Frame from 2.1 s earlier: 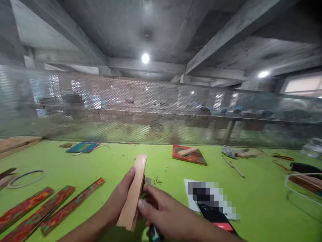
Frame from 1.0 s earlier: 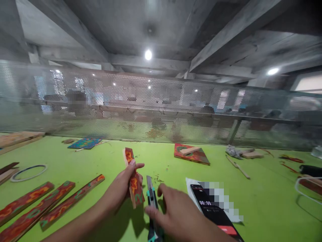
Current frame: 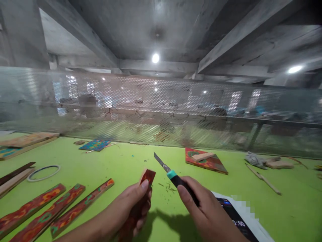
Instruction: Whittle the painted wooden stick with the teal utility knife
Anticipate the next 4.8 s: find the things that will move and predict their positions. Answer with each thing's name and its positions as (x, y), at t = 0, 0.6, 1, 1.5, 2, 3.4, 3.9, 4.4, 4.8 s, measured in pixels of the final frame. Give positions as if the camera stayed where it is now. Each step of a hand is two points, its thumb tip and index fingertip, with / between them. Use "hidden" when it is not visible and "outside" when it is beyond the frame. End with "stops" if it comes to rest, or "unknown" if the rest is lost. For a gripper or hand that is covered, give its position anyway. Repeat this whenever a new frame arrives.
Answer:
red painted wooden stick: (139, 205) (139, 199) (141, 197) (139, 194) (140, 199) (141, 195) (142, 213) (142, 203) (145, 210)
teal and black utility knife: (177, 182) (170, 202) (168, 207) (168, 200) (169, 199) (174, 190) (176, 187) (172, 196) (169, 214)
left hand: (151, 177)/(149, 197) (160, 202)/(158, 195) (159, 198)/(158, 202) (155, 182)/(151, 200) (160, 196)/(157, 196) (157, 187)/(150, 200) (159, 195)/(157, 192) (164, 201)/(159, 191) (165, 222)/(157, 194)
right hand: (177, 185)/(174, 191) (170, 214)/(159, 191) (168, 220)/(157, 193) (167, 209)/(159, 190) (171, 208)/(160, 194) (173, 198)/(166, 184) (172, 193)/(168, 182) (170, 202)/(162, 192) (165, 227)/(164, 227)

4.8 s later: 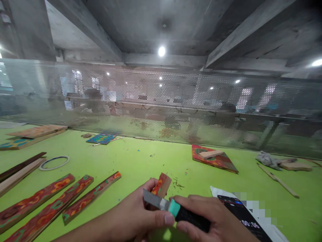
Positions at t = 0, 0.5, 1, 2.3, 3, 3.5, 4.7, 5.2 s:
red painted wooden stick: (153, 205) (152, 201) (150, 197) (150, 197) (151, 197) (150, 195) (153, 193) (152, 197)
teal and black utility knife: (179, 211) (179, 205) (178, 205) (182, 195) (179, 209) (177, 205) (187, 183) (178, 204)
left hand: (177, 220)/(165, 190) (176, 208)/(164, 193) (173, 201)/(164, 187) (172, 201)/(161, 184) (174, 204)/(160, 182) (171, 195)/(159, 193) (165, 203)/(157, 176) (173, 203)/(162, 190)
right hand: (175, 224)/(174, 224) (178, 214)/(169, 205) (177, 212)/(171, 195) (179, 199)/(177, 205) (176, 218)/(170, 213) (176, 213)/(169, 202) (184, 188)/(181, 182) (177, 213)/(170, 209)

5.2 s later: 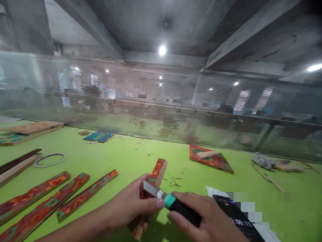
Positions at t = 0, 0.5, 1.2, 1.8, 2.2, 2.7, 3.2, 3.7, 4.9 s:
teal and black utility knife: (174, 203) (174, 207) (173, 207) (173, 205) (173, 205) (172, 206) (174, 204) (180, 191) (175, 206)
left hand: (169, 202)/(159, 189) (169, 208)/(155, 174) (170, 210)/(160, 180) (173, 207)/(160, 191) (173, 199)/(159, 200) (171, 211)/(161, 193) (173, 205)/(158, 195) (169, 190)/(163, 189) (170, 206)/(161, 194)
right hand: (173, 213)/(166, 208) (174, 217)/(167, 203) (174, 218)/(167, 209) (175, 216)/(167, 196) unknown

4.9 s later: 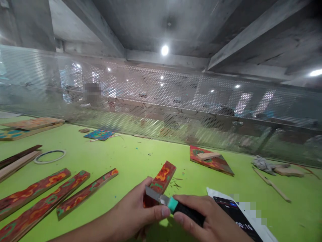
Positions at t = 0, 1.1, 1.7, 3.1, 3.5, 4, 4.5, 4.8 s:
red painted wooden stick: (152, 196) (150, 195) (148, 188) (149, 199) (147, 198) (147, 197) (145, 193) (146, 194)
teal and black utility knife: (176, 206) (199, 170) (192, 180) (177, 207) (177, 207) (176, 207) (188, 188) (185, 193)
left hand: (172, 207)/(161, 194) (169, 194)/(162, 196) (163, 187)/(157, 189) (174, 211)/(163, 194) (173, 206)/(160, 195) (172, 203)/(159, 195) (168, 192)/(161, 187) (168, 195)/(161, 179)
right hand: (173, 215)/(169, 218) (194, 175)/(193, 172) (186, 185)/(185, 182) (171, 219)/(167, 213) (174, 215)/(167, 202) (171, 212)/(168, 199) (182, 191)/(179, 185) (180, 197)/(174, 191)

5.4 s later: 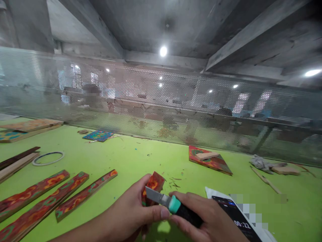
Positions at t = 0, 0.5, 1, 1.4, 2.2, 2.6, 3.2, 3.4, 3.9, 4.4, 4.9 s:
red painted wooden stick: (147, 201) (148, 202) (146, 194) (144, 192) (146, 190) (147, 193) (145, 200) (144, 199) (152, 204) (157, 215) (149, 202)
teal and black utility knife: (178, 207) (177, 208) (175, 203) (175, 197) (178, 198) (186, 185) (186, 191) (185, 196) (186, 193) (181, 194) (175, 208)
left hand: (176, 214)/(162, 191) (175, 211)/(162, 197) (173, 198)/(159, 197) (172, 191)/(161, 189) (174, 193)/(161, 194) (170, 188)/(159, 193) (164, 185)/(163, 181) (166, 186)/(161, 187) (168, 224)/(171, 186) (173, 223)/(175, 198) (173, 214)/(170, 183)
right hand: (172, 216)/(167, 205) (175, 217)/(167, 203) (173, 210)/(168, 196) (173, 200)/(168, 192) (175, 204)/(173, 188) (180, 185)/(179, 182) (180, 194)/(176, 190) (179, 202)/(172, 188) (180, 198)/(173, 192) (176, 198)/(169, 198) (168, 217)/(164, 214)

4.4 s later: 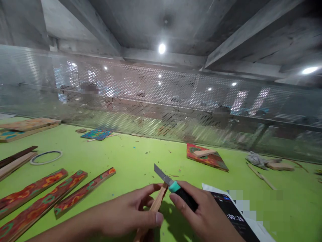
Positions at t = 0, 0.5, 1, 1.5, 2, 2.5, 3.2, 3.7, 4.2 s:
red painted wooden stick: (154, 210) (146, 198) (147, 197) (147, 190) (148, 198) (147, 194) (154, 201) (150, 193) (153, 195)
teal and black utility knife: (178, 190) (171, 204) (171, 202) (182, 184) (173, 204) (172, 199) (184, 183) (176, 196) (170, 209)
left hand: (168, 217)/(172, 193) (168, 208)/(167, 179) (168, 195)/(165, 176) (163, 186)/(161, 184) (170, 201)/(167, 177) (165, 187)/(164, 176) (170, 211)/(169, 195) (168, 211)/(162, 199) (172, 214)/(175, 195)
right hand: (172, 193)/(166, 194) (165, 212)/(161, 209) (167, 208)/(162, 203) (176, 189)/(175, 183) (167, 213)/(162, 210) (169, 203)/(165, 193) (177, 184)/(176, 188) (171, 202)/(167, 202) (163, 221)/(163, 217)

